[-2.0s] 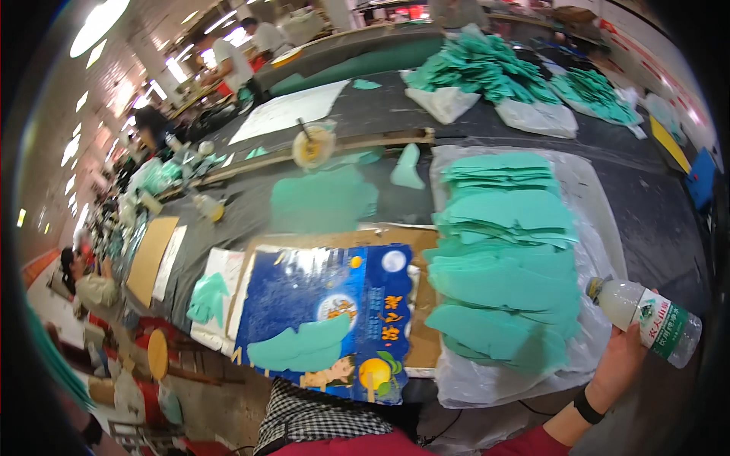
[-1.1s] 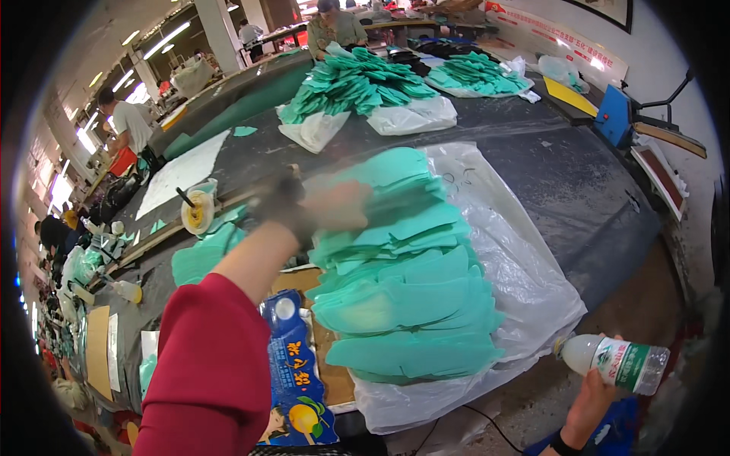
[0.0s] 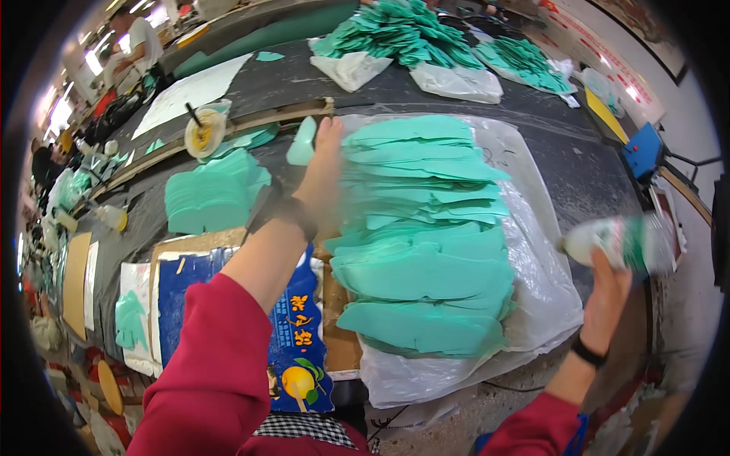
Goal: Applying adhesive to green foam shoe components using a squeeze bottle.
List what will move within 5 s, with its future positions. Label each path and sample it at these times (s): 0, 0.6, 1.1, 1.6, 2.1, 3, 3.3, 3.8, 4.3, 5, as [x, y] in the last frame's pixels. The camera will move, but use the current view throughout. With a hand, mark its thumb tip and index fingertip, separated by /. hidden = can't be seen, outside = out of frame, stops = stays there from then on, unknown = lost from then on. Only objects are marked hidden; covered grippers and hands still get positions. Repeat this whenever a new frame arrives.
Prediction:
clear plastic glue bottle with green label: [617, 244] [554, 169] [544, 160] [639, 302] [596, 413] [351, 428] [204, 304] [166, 319] [180, 297] [162, 350]
green foam shoe piece: hidden hidden hidden hidden [138, 272] [196, 344] [186, 355] [189, 346] stops
left hand: [335, 119]/[330, 122] [341, 112]/[367, 126] [347, 118]/[330, 111] [200, 215]/[185, 163] [139, 291]/[124, 238] [199, 347]/[200, 337] [180, 346]/[185, 339] [179, 373]/[185, 362] [125, 361]/[124, 350] [149, 349]/[143, 335]
right hand: [597, 253]/[610, 231] [544, 173]/[550, 166] [538, 176]/[542, 166] [631, 319]/[643, 298] [611, 426]/[614, 396] outside/[381, 359] [196, 339]/[200, 310] [175, 351]/[162, 325] [179, 326]/[181, 303] [170, 365]/[156, 339]

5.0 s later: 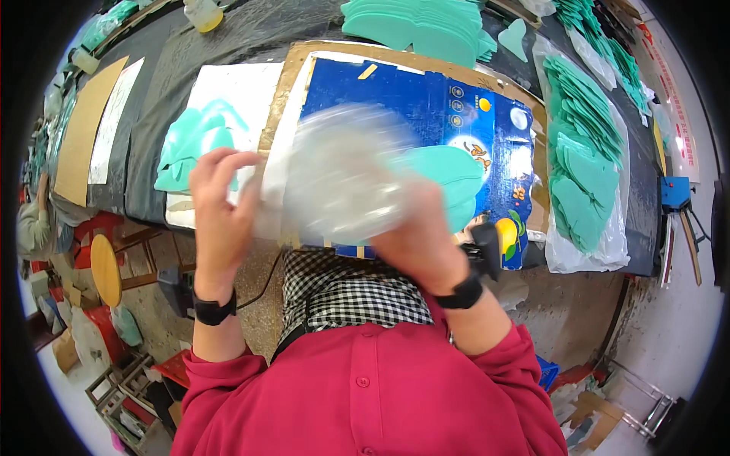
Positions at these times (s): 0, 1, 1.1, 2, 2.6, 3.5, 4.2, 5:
clear plastic glue bottle with green label: [347, 177] [576, 222] [576, 227] [581, 262] [592, 249] [388, 107] [382, 98] [584, 177]
green foam shoe piece: [428, 171] [416, 177] [416, 177] [409, 181] [402, 112] [363, 177] stops
left hand: [254, 186]/[251, 162] [387, 170]/[388, 139] [400, 163]/[407, 133] [453, 154]/[466, 150] [424, 86]/[466, 84] [249, 223]/[268, 196] [170, 127]/[179, 107] [401, 38]/outside
right hand: [343, 205]/[354, 154] [572, 223]/[576, 203] [573, 227]/[577, 208] [577, 261]/[585, 240] [590, 251]/[593, 225] [355, 162]/[357, 127] [349, 166]/[359, 123] [553, 173]/[575, 155]

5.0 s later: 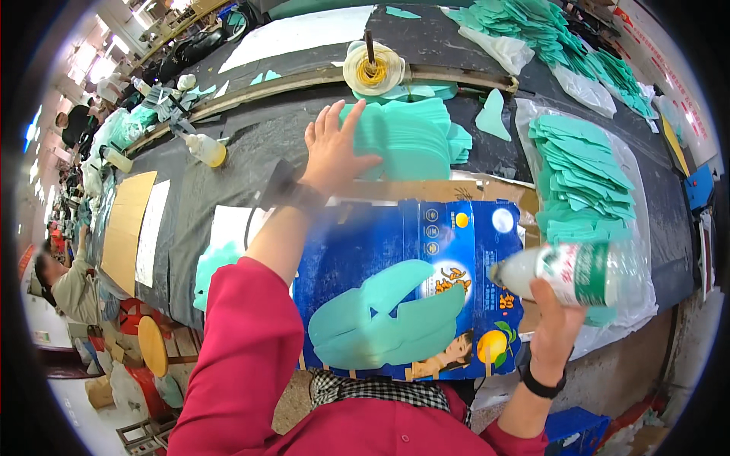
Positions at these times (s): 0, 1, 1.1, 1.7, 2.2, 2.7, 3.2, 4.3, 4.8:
clear plastic glue bottle with green label: [567, 274] [303, 302] [296, 321] [289, 321] [313, 286] [443, 231] [285, 325] [581, 318] [370, 238]
green foam shoe piece: [394, 142] [396, 292] [395, 293] [377, 302] [377, 302] [377, 302] [377, 302] [377, 302] hidden
green foam shoe piece: hidden hidden hidden hidden hidden hidden hidden [352, 297] [372, 321]
left hand: [375, 160]/[360, 102] [319, 349]/[317, 337] [311, 355]/[309, 342] [270, 357]/[267, 342] [273, 353]/[271, 339] [291, 347]/[294, 334] [291, 339]/[298, 326] [296, 342]/[301, 331] [329, 371]/[346, 353]
right hand: [528, 282]/[558, 249] [333, 326]/[331, 294] [332, 333]/[328, 304] [310, 347]/[297, 324] [310, 336]/[305, 310] [402, 284]/[414, 251] [330, 332]/[332, 315] [552, 316]/[581, 283] [356, 294]/[369, 257]

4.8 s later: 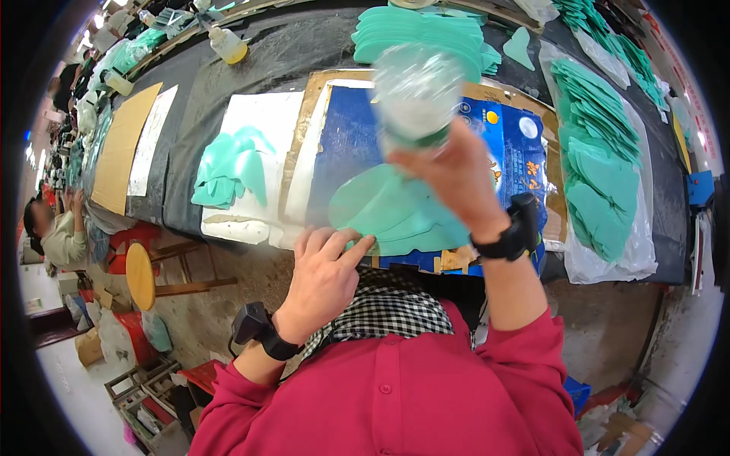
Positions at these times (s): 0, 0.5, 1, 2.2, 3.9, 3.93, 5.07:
clear plastic glue bottle with green label: [416, 103] [410, 163] [439, 122] [582, 142] [374, 188] [357, 198] [503, 121]
green foam shoe piece: hidden hidden hidden [421, 36] [425, 176] [428, 174] [408, 190]
left hand: [345, 266]/[369, 240] [330, 264]/[352, 248] [265, 248]/[277, 231] [329, 48]/[317, 14] [332, 239]/[340, 228] [327, 240]/[336, 231] [294, 241]/[297, 229]
right hand: [395, 160]/[411, 124] [392, 199]/[398, 164] [399, 195]/[405, 156] [543, 153]/[558, 132] [379, 210]/[385, 176] [366, 217]/[367, 183] [443, 164]/[456, 143]

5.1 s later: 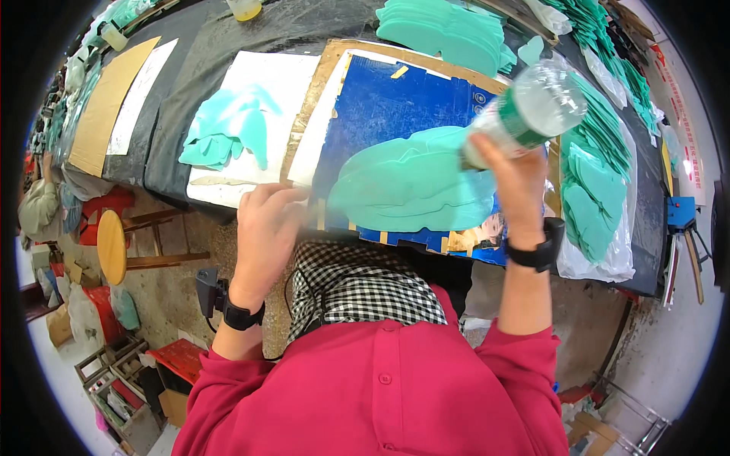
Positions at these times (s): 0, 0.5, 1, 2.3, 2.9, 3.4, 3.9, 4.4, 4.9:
clear plastic glue bottle with green label: [525, 116] [346, 135] [250, 215] [591, 185] [519, 163] [361, 208] [520, 150] [491, 195] [372, 224]
green foam shoe piece: hidden hidden hidden [427, 130] [409, 165] stops
left hand: [294, 210]/[299, 197] [279, 211]/[282, 197] [264, 200]/[272, 177] [367, 161]/[388, 138] [350, 232]/[375, 214] [285, 222]/[292, 200] [248, 199]/[259, 185] [216, 174]/[225, 161] [281, 33]/[294, 13]
right hand: [464, 146]/[476, 130] [345, 179]/[362, 138] [310, 207]/[305, 176] [591, 192]/[584, 163] [461, 203]/[481, 172] [383, 216]/[390, 181] [463, 186]/[484, 163] [430, 232]/[442, 200] [411, 234]/[426, 188]

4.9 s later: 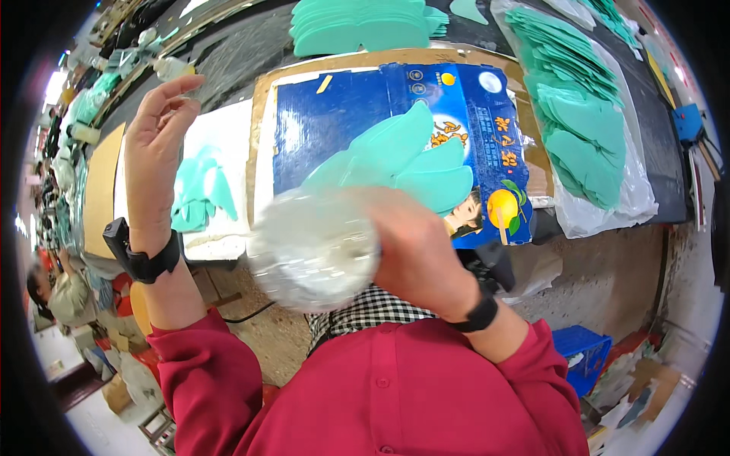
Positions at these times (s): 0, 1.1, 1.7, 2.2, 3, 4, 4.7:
clear plastic glue bottle with green label: [316, 249] [610, 215] [517, 119] [475, 82] [344, 192] [276, 126] [256, 257]
green foam shoe piece: hidden [387, 35] [383, 158] [372, 171] [370, 163] stops
left hand: [187, 105]/[192, 81] [348, 43]/[328, 9] [348, 197]/[349, 179] [320, 247]/[319, 228] [267, 253]/[271, 235] [247, 261]/[251, 246] [266, 229]/[273, 209]
right hand: [365, 245]/[358, 198] [601, 228]/[604, 213] [451, 156]/[466, 125] [426, 135]/[439, 106] [339, 227]/[328, 195] [292, 189]/[290, 149] [321, 233]/[324, 200]

